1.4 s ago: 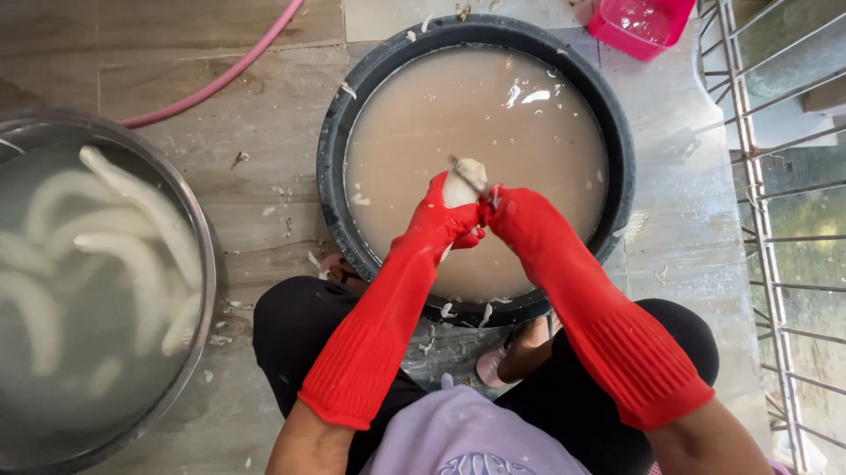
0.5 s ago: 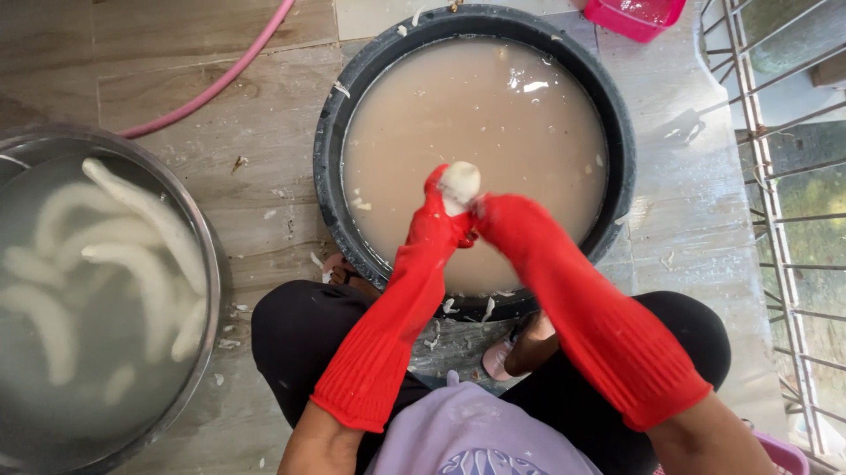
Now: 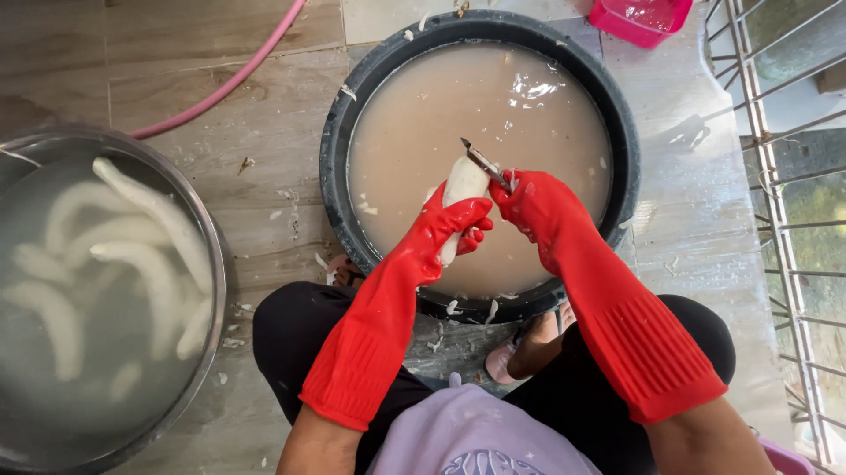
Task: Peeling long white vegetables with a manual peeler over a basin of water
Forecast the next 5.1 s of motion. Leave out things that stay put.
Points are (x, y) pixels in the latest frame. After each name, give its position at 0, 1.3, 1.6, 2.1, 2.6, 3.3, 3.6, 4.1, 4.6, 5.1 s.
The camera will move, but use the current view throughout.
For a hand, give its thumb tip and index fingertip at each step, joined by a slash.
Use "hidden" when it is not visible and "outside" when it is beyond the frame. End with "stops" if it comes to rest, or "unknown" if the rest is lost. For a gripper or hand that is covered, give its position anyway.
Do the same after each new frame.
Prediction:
white tapered root vegetable: (461, 195) (466, 192) (471, 193) (478, 190) (467, 190) (456, 190) (465, 189) (465, 187) (469, 197) (471, 193)
metal vegetable peeler: (488, 166) (476, 186) (475, 210) (500, 164) (466, 200) (458, 204) (485, 174) (476, 199) (488, 192) (484, 181)
left hand: (492, 205)/(471, 186) (451, 185)/(466, 197) (475, 192)/(464, 192) (504, 205)/(477, 159) (455, 172)/(466, 165) (454, 179)/(450, 159) (494, 199)/(467, 148) (462, 177)/(467, 166) (490, 204)/(478, 163) (494, 211)/(474, 158)
right hand: (500, 200)/(504, 213) (491, 214)/(501, 220) (500, 232)/(507, 248) (507, 192)/(503, 208) (491, 190)/(500, 227) (478, 216)/(493, 235) (497, 201)/(502, 236) (486, 207)/(498, 229) (496, 223)/(498, 240) (498, 209)/(497, 234)

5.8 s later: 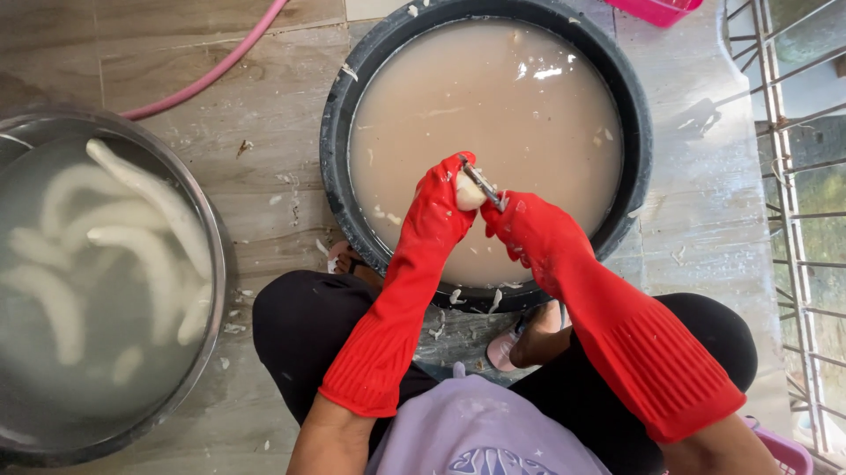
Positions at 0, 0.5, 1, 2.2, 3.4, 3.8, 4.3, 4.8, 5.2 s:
white tapered root vegetable: (468, 191) (460, 179) (468, 185) (471, 183) (472, 202) (470, 195) (464, 189) (474, 184) (440, 202)
metal vegetable peeler: (484, 186) (459, 212) (485, 181) (487, 173) (488, 190) (474, 197) (510, 163) (520, 158) (587, 168)
left hand: (480, 193)/(470, 184) (467, 187)/(458, 168) (472, 172)/(475, 158) (492, 193)/(476, 199) (421, 200)/(419, 197) (406, 207)/(438, 166) (482, 200)/(457, 175) (489, 212)/(477, 200) (447, 225)/(421, 188)
right hand: (491, 213)/(495, 233) (471, 241)/(474, 250) (482, 211)/(495, 232) (504, 203)/(507, 225) (504, 223)/(508, 243) (477, 226)/(477, 255) (498, 175)/(499, 225) (515, 182)/(497, 191) (563, 180)/(570, 187)

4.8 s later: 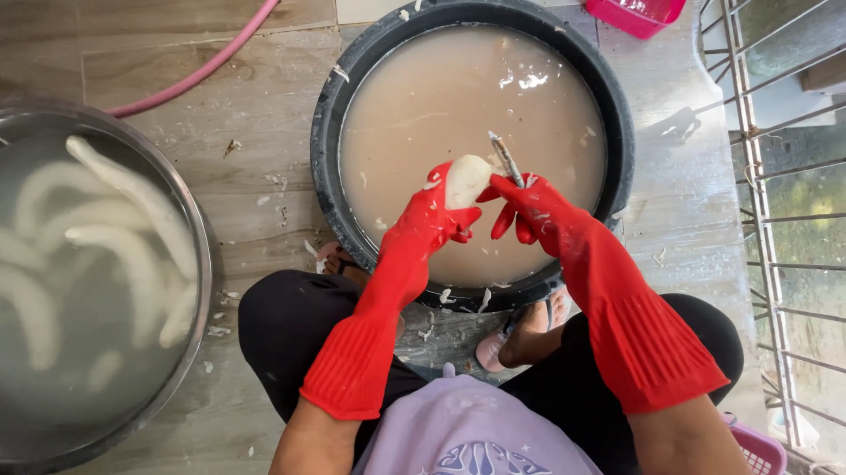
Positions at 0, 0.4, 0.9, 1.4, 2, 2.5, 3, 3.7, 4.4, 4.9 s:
white tapered root vegetable: (463, 186) (428, 205) (483, 169) (463, 152) (468, 140) (467, 155) (455, 166) (462, 165) (431, 192) (514, 175)
metal vegetable peeler: (508, 161) (572, 173) (533, 105) (506, 121) (466, 159) (468, 155) (495, 139) (470, 184) (508, 167) (559, 94)
left hand: (477, 214)/(466, 202) (435, 228)/(410, 191) (490, 209)/(468, 183) (476, 161)/(469, 153) (469, 112)/(473, 144) (457, 146)/(467, 175) (490, 185)/(453, 124) (490, 191)/(484, 135) (432, 219)/(409, 206) (517, 161)/(522, 185)
right hand: (503, 183)/(485, 192) (548, 184)/(556, 192) (498, 116)/(489, 120) (504, 143)/(499, 144) (477, 198)/(486, 207) (506, 216)/(494, 181) (501, 171)/(494, 186) (484, 219)/(478, 229) (518, 181)/(522, 207) (526, 113)/(517, 121)

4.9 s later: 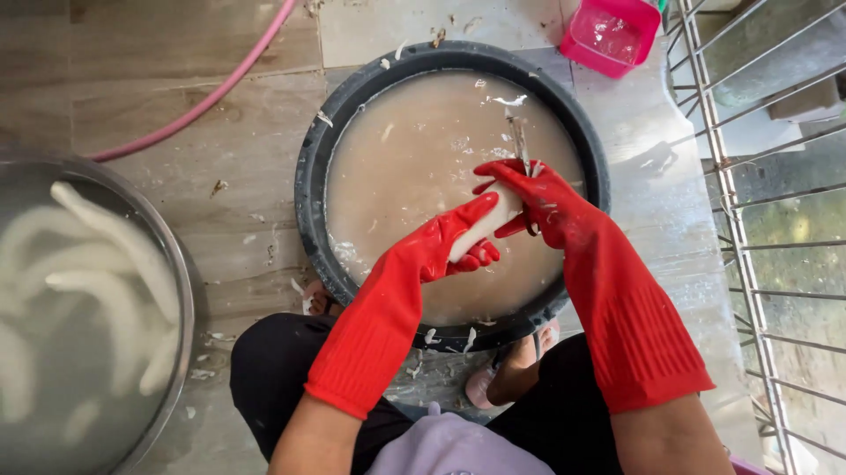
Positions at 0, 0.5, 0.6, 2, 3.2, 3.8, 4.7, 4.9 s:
white tapered root vegetable: (484, 223) (482, 221) (481, 217) (433, 201) (436, 227) (405, 192) (449, 221) (445, 219)
metal vegetable peeler: (521, 149) (507, 154) (508, 152) (434, 230) (469, 215) (453, 197) (478, 205) (461, 214)
left hand: (486, 210)/(494, 230) (493, 249)/(479, 205) (496, 245)/(482, 200) (408, 183)/(418, 192) (461, 211)/(452, 184) (412, 157)/(366, 142) (470, 227)/(459, 212) (453, 218)/(456, 216)
right hand: (490, 168)/(484, 172) (484, 180)/(482, 190) (482, 179)/(477, 186) (447, 235)/(466, 253) (493, 248)/(485, 265) (435, 208)/(424, 213) (463, 221)/(474, 245) (456, 235)/(461, 250)

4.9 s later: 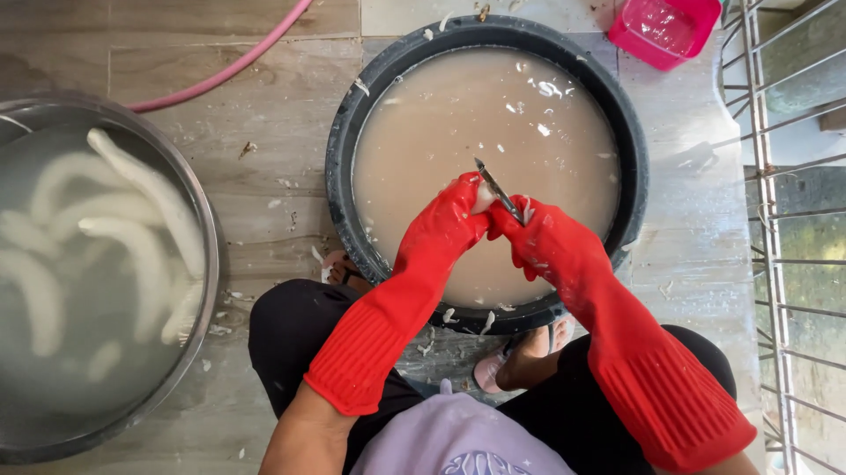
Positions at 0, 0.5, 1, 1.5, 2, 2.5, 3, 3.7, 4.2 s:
white tapered root vegetable: (481, 198) (481, 195) (462, 180) (470, 183) (473, 189) (470, 183) (482, 195) (489, 190) (492, 203)
metal vegetable peeler: (500, 193) (475, 211) (507, 214) (513, 214) (514, 220) (502, 201) (524, 215) (524, 205) (535, 189)
left hand: (490, 197)/(492, 196) (492, 203)/(488, 192) (464, 171)/(458, 189) (473, 178)/(454, 190) (479, 194)/(473, 190) (473, 222)/(472, 219) (502, 205)/(492, 182) (505, 206)/(497, 181) (507, 227)/(505, 207)
right hand: (493, 214)/(495, 231) (490, 241)/(498, 252) (514, 232)/(522, 261) (505, 235)/(511, 273) (499, 237)/(504, 284) (513, 217)/(496, 238) (519, 233)/(521, 286) (509, 216)/(507, 273) (549, 218)/(520, 240)

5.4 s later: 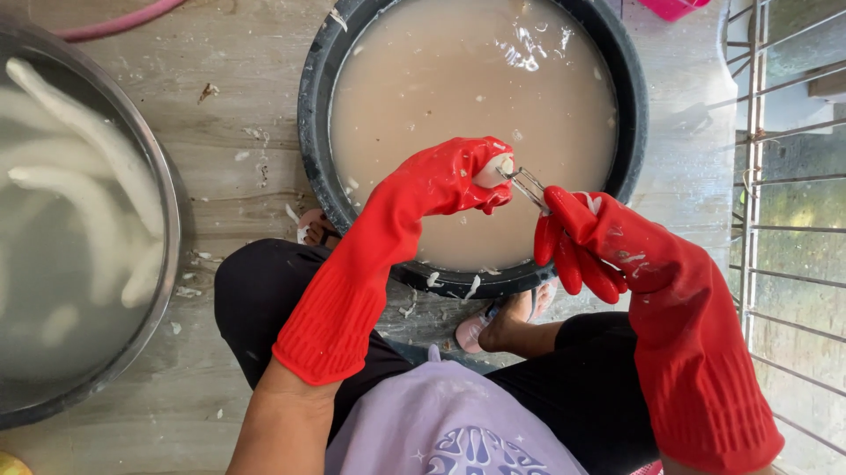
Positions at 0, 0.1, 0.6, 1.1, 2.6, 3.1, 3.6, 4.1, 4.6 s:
white tapered root vegetable: (492, 172) (492, 172) (492, 169) (494, 151) (422, 189) (449, 156) (471, 156) (443, 164) (453, 190)
metal vegetable peeler: (530, 189) (529, 189) (543, 173) (536, 176) (540, 187) (494, 153) (543, 162) (551, 150) (526, 146)
left hand: (507, 199)/(515, 181) (504, 199)/(512, 180) (505, 199)/(512, 164) (508, 164)/(486, 157) (428, 163)/(419, 158) (437, 114)/(427, 108) (403, 98)/(413, 88) (398, 122)/(442, 106) (464, 146)/(467, 153)
right hand: (570, 212)/(540, 242) (570, 211)/(540, 241) (563, 167)/(536, 229) (551, 176)/(546, 255) (508, 230)/(509, 213) (475, 156)/(465, 155) (512, 159)/(498, 144) (494, 153)/(486, 144) (496, 152)/(489, 136)

